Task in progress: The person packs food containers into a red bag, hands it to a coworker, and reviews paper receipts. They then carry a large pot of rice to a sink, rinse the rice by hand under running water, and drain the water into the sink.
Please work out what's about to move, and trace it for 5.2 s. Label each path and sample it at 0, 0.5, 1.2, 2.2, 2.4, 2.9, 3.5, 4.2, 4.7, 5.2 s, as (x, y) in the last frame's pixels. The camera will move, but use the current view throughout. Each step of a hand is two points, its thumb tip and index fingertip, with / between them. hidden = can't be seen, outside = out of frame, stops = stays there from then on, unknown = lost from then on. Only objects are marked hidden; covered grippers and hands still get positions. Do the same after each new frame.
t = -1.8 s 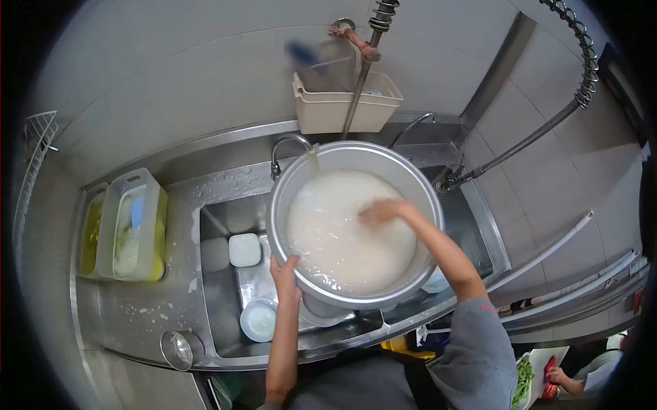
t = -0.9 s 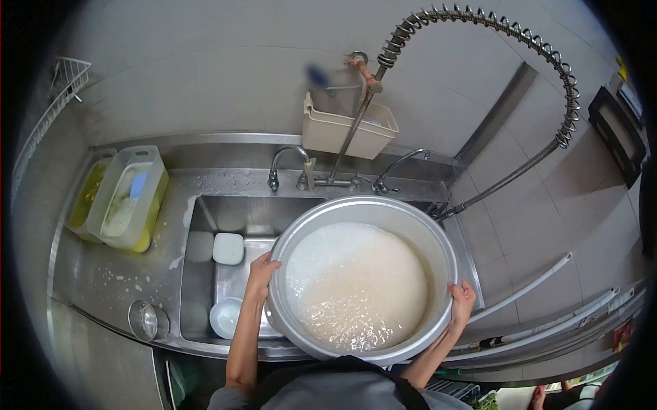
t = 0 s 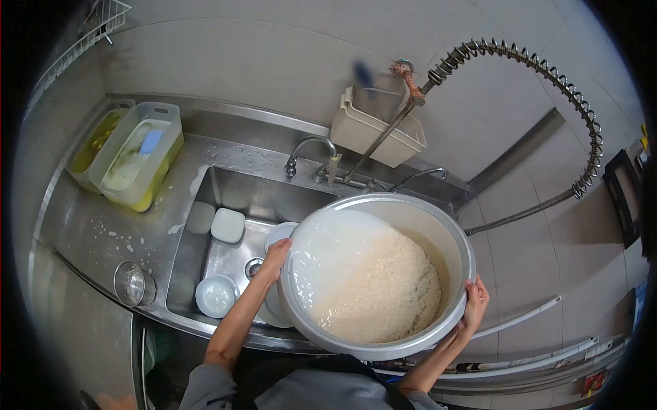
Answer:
large metal pot of rice: (377, 276) (375, 271) (372, 266) (369, 262) (368, 262) (366, 261) (364, 261) (360, 258) (360, 256) (359, 243)
left hand: (291, 240)/(295, 241) (286, 238)/(292, 238) (285, 237)/(292, 237) (285, 235)/(289, 232) (284, 235)/(289, 232) (286, 235)/(293, 234) (282, 236)/(291, 233) (282, 237)/(288, 234) (276, 237)/(285, 239) (281, 204)/(283, 204)
right hand: (468, 282)/(469, 270) (473, 268)/(468, 257) (478, 261)/(469, 248) (474, 251)/(465, 239) (473, 251)/(465, 238) (471, 250)/(463, 236) (468, 248)/(459, 232) (465, 241)/(456, 226) (463, 243)/(454, 228) (427, 262)/(428, 258)

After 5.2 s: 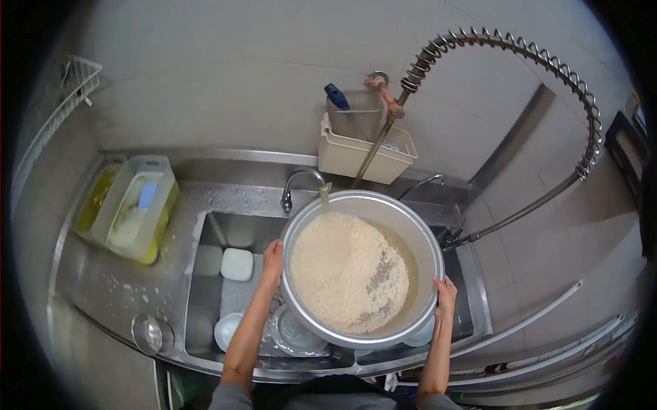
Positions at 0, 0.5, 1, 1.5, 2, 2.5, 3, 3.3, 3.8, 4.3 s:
left hand: (279, 242)/(282, 242) (291, 201)/(283, 209) (286, 231)/(294, 236) (306, 271)/(301, 250) (299, 272)/(296, 252) stops
right hand: (435, 278)/(436, 272) (431, 276)/(435, 272) (429, 277)/(441, 267) (327, 222)/(327, 224) (351, 215)/(352, 218) (366, 232)/(364, 233) (311, 261)/(310, 257) (321, 284)/(314, 271) (362, 261)/(367, 251) (329, 279)/(326, 269)

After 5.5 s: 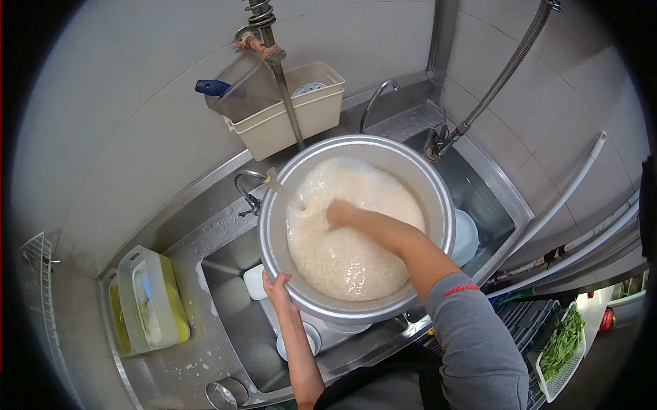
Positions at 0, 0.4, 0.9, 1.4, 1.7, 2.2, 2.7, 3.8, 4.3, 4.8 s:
right hand: (330, 231)/(335, 219) (377, 237)/(379, 216) (342, 254)/(344, 250) (373, 227)/(384, 217) (370, 293)/(371, 284) (343, 216)/(348, 208) (392, 281)/(378, 273) (329, 228)/(329, 229) (301, 211)/(302, 201) (236, 228)/(236, 225)

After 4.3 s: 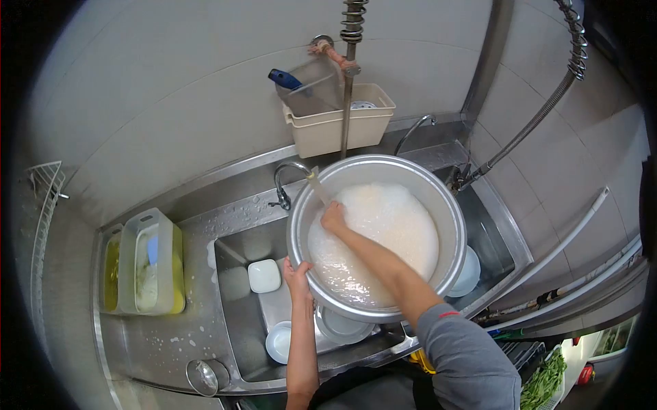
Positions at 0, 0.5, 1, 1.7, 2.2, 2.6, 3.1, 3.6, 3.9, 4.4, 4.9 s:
large metal pot of rice: (377, 238) (374, 238) (373, 239) (379, 253) (416, 279) (418, 279) (408, 273) (401, 271) (399, 270) (393, 266) (391, 266)
left hand: (310, 265)/(299, 255) (310, 264)/(300, 253) (309, 264)/(299, 254) (305, 272)/(296, 257) (327, 295)/(324, 282) (329, 294)/(328, 284) (310, 279)/(327, 277) (308, 276)/(324, 273) (306, 274)/(324, 272) stops
right hand: (327, 215)/(330, 206) (265, 214)/(264, 212) (282, 167)/(286, 172) (460, 243)/(461, 233) (507, 260)/(510, 242) (515, 250)/(514, 236) (508, 232)/(506, 215) (504, 222)/(496, 206) (503, 218)/(492, 202) (500, 214)/(486, 199) (496, 207)/(481, 192)

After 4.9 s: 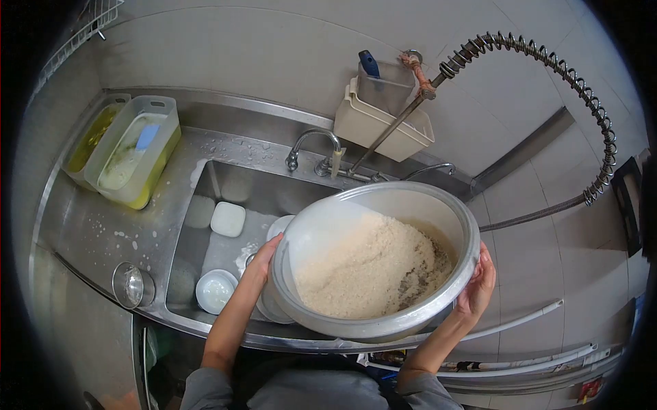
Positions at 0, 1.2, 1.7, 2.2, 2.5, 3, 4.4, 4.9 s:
large metal pot of rice: (375, 262) (370, 257) (368, 256) (367, 255) (367, 255) (368, 245) stops
left hand: (282, 233)/(298, 239) (281, 234)/(296, 239) (280, 234)/(296, 239) (280, 234)/(295, 238) (279, 232)/(295, 237) (293, 198)/(297, 202) (298, 229)/(298, 211) (298, 233)/(297, 216)
right hand: (485, 255)/(478, 239) (481, 243)/(474, 228) (480, 241)/(471, 224) (477, 241)/(470, 223) (478, 242)/(469, 225) (442, 276)/(445, 267) (382, 213)/(387, 205) (342, 210)/(341, 214)

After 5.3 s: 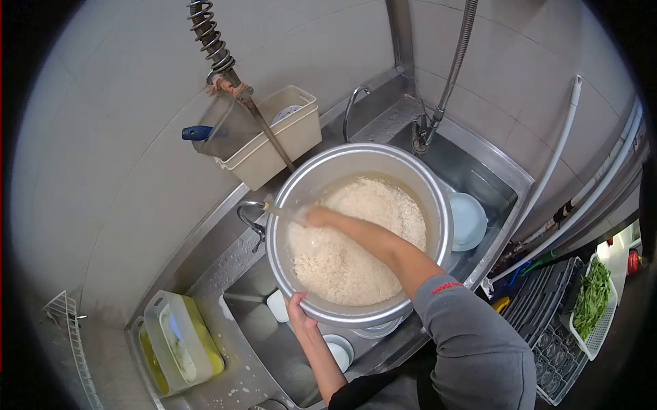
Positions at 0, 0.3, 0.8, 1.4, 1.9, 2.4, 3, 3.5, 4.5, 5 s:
right hand: (305, 220)/(308, 217) (331, 240)/(333, 236) (301, 232)/(305, 231) (337, 254)/(326, 242) (375, 261)/(369, 242) (334, 248)/(332, 237) (403, 285)/(386, 278) (336, 232)/(340, 221) (345, 233)/(346, 228) (402, 273)/(397, 263)

